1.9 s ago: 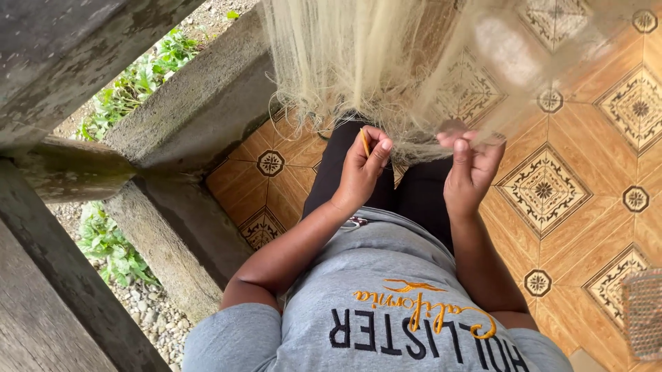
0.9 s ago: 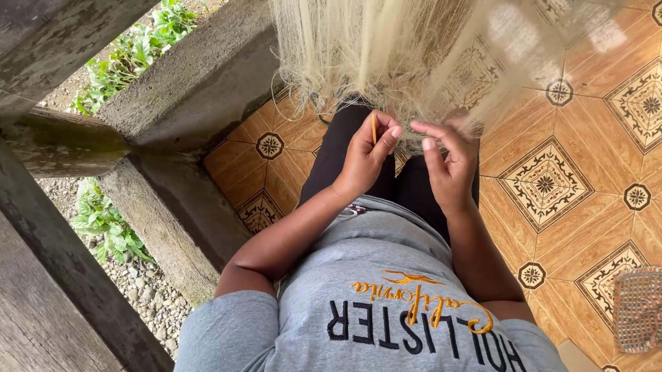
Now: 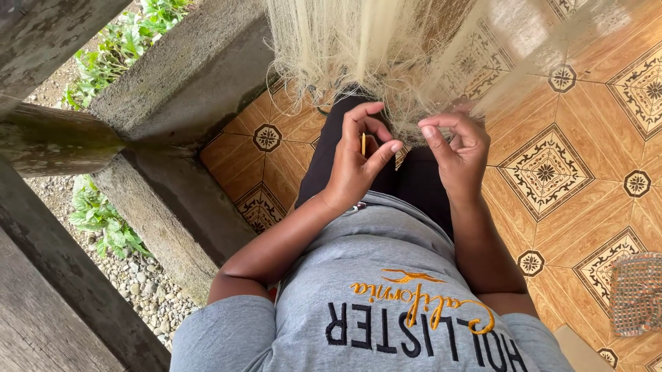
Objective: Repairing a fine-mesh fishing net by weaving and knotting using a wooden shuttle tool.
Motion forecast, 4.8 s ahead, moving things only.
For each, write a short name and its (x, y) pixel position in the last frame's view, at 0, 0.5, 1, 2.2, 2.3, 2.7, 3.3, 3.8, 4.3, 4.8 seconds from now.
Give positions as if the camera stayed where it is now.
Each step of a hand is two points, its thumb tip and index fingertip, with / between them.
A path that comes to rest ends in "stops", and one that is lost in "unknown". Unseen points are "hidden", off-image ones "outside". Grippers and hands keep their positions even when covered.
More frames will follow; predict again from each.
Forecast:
wooden netting shuttle: (363, 146) (389, 173) (390, 172) (354, 179) (339, 171) (381, 148) (396, 134) (392, 134) (394, 131) (402, 134)
cream fine-mesh fishing net: (388, 57) (386, 59) (385, 62) (393, 60) (395, 63) (406, 60) (396, 62) stops
left hand: (399, 141)/(377, 104) (407, 168)/(410, 170) (402, 169)/(404, 175) (373, 170)/(389, 148) (327, 146)/(351, 130) (378, 150)/(398, 116) (392, 134)/(398, 127) (379, 136)/(402, 126) (382, 129)/(400, 125) (395, 134)/(398, 128)
right hand: (424, 125)/(424, 124) (421, 128)/(421, 126) (423, 134)/(423, 132) (436, 122)/(434, 124) (438, 124)/(436, 127) (428, 131)/(425, 129) (430, 129)/(423, 132) (428, 127)/(421, 131) (419, 133)/(413, 136) (412, 143)/(406, 142)

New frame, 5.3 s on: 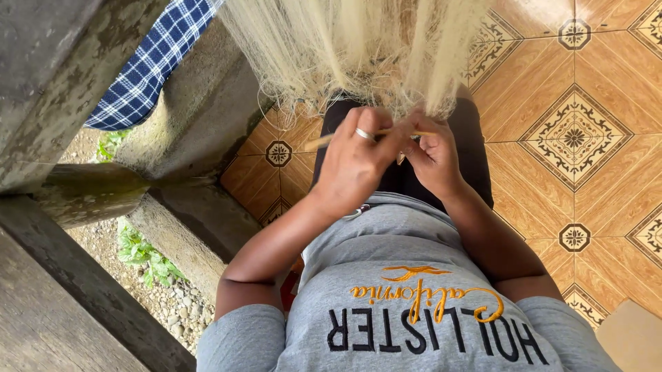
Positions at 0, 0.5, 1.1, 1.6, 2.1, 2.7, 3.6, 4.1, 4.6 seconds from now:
wooden netting shuttle: (370, 135) (441, 195) (400, 208) (405, 184) (391, 145) (375, 144) (392, 174) (435, 242) (374, 172)
cream fine-mesh fishing net: (364, 57) (362, 59) (363, 67) (365, 69) (366, 72) (365, 69) (368, 63) stops
left hand: (404, 135)/(405, 134) (460, 228)/(462, 237) (403, 208)/(415, 197) (401, 187)/(411, 175) (386, 150)/(396, 131) (365, 142)/(392, 126) (414, 174)/(424, 161) (460, 281)/(470, 289) (393, 169)/(375, 126)
right hand: (397, 139)/(399, 142) (410, 125)/(407, 128) (426, 114)/(422, 122) (427, 111)/(424, 118) (435, 117)/(432, 125) (428, 129)/(428, 134) (419, 119)/(412, 121) (406, 111)/(399, 115) (405, 110)/(403, 113)

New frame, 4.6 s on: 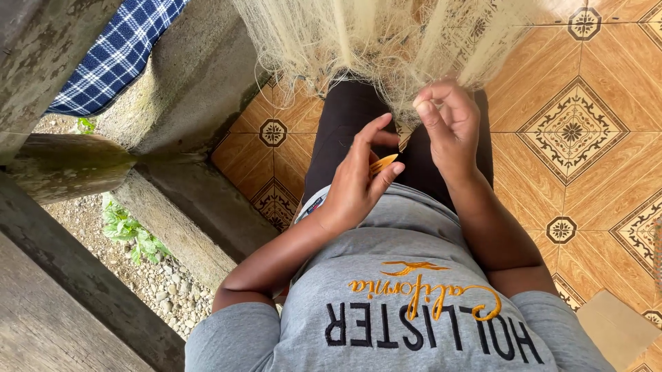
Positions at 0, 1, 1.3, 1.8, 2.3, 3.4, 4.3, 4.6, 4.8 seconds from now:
wooden netting shuttle: (381, 164) (383, 160) (381, 155) (378, 152) (377, 152) (340, 146) (366, 152) (371, 149) (372, 148)
left hand: (401, 162)/(385, 115) (396, 159)/(401, 158) (393, 154)/(399, 158) (389, 152)/(395, 155) (388, 150)/(393, 155) (358, 146)/(363, 160) (377, 155)/(370, 169) (381, 153)/(375, 167) (382, 152)/(375, 167)
right hand: (417, 100)/(414, 103) (402, 118)/(400, 120) (403, 121)/(397, 121) (400, 127)/(399, 122) (398, 128)/(401, 126) (420, 102)/(417, 104) (420, 119)/(408, 111) (402, 128)/(401, 116) (395, 129)/(397, 120)

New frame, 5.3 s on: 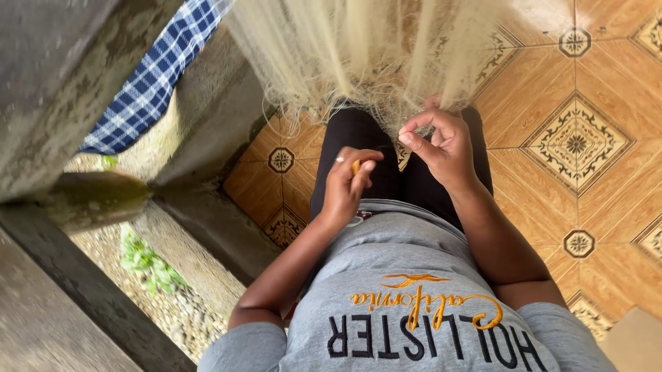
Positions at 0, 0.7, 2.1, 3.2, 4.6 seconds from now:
wooden netting shuttle: (356, 166) (402, 151) (371, 152) (431, 231) (400, 160)
left hand: (371, 163)/(380, 156) (399, 163)/(405, 140) (389, 145)/(400, 133) (444, 251)/(453, 252) (394, 162)/(397, 152)
right hand: (401, 136)/(403, 131) (411, 135)/(418, 132) (400, 147)/(407, 142) (411, 139)/(414, 137) (413, 157)/(415, 155)

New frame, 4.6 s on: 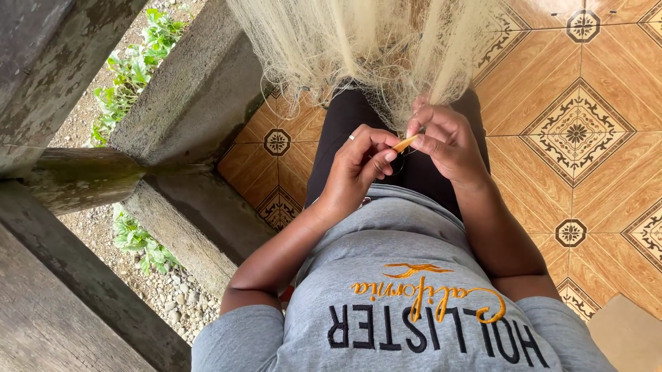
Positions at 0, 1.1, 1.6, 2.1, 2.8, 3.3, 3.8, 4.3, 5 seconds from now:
wooden netting shuttle: (399, 148) (386, 235) (356, 151) (359, 159) (365, 149) (369, 145) (376, 144) (381, 146) (382, 149)
cream fine-mesh fishing net: (370, 56) (376, 49) (383, 51) (380, 55) (379, 55) (373, 54) (374, 56) (375, 56) (382, 39)
left hand: (394, 150)/(397, 140) (397, 265)/(408, 261) (376, 157)/(379, 131) (378, 155)/(372, 173) (377, 149)/(369, 169) (381, 144)/(370, 165) (386, 145)/(375, 166) (389, 149)/(378, 168) (392, 152)/(377, 172)
right hand: (413, 145)/(415, 143) (396, 121)/(399, 117) (406, 117)/(410, 115) (403, 125)/(406, 124) (400, 126)/(402, 123) (400, 129)/(402, 129) (397, 132)/(399, 121) (392, 135)/(395, 128) (400, 142)/(402, 139)

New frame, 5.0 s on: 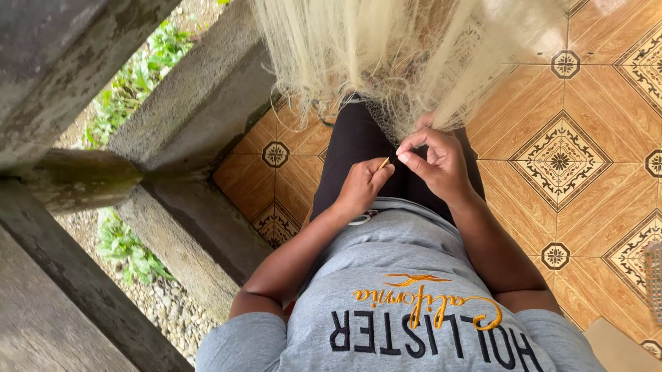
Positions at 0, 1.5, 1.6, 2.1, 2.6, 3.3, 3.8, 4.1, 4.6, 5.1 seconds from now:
wooden netting shuttle: (383, 164) (384, 173) (385, 174) (385, 174) (386, 174) (373, 173) (372, 156) (381, 173) (375, 191) (378, 195)
cream fine-mesh fishing net: (388, 62) (375, 44) (375, 43) (379, 44) (376, 39) (384, 64) (379, 73) (382, 74) (380, 71) (361, 68)
left hand: (393, 168)/(377, 186) (393, 177)/(379, 193) (392, 176)/(379, 193) (393, 177)/(379, 194) (392, 178)/(379, 194) (390, 172)/(385, 177) (396, 152)/(398, 137) (418, 182)/(412, 165) (412, 201)/(411, 203) (421, 208)/(413, 205)
right hand: (402, 158)/(403, 155) (397, 160)/(396, 159) (398, 159)/(397, 159) (403, 152)/(404, 150) (398, 156)/(401, 154) (414, 144)/(417, 143) (416, 151)/(418, 150) (414, 151)/(419, 148) (414, 138)/(415, 139) (434, 130)/(438, 129)

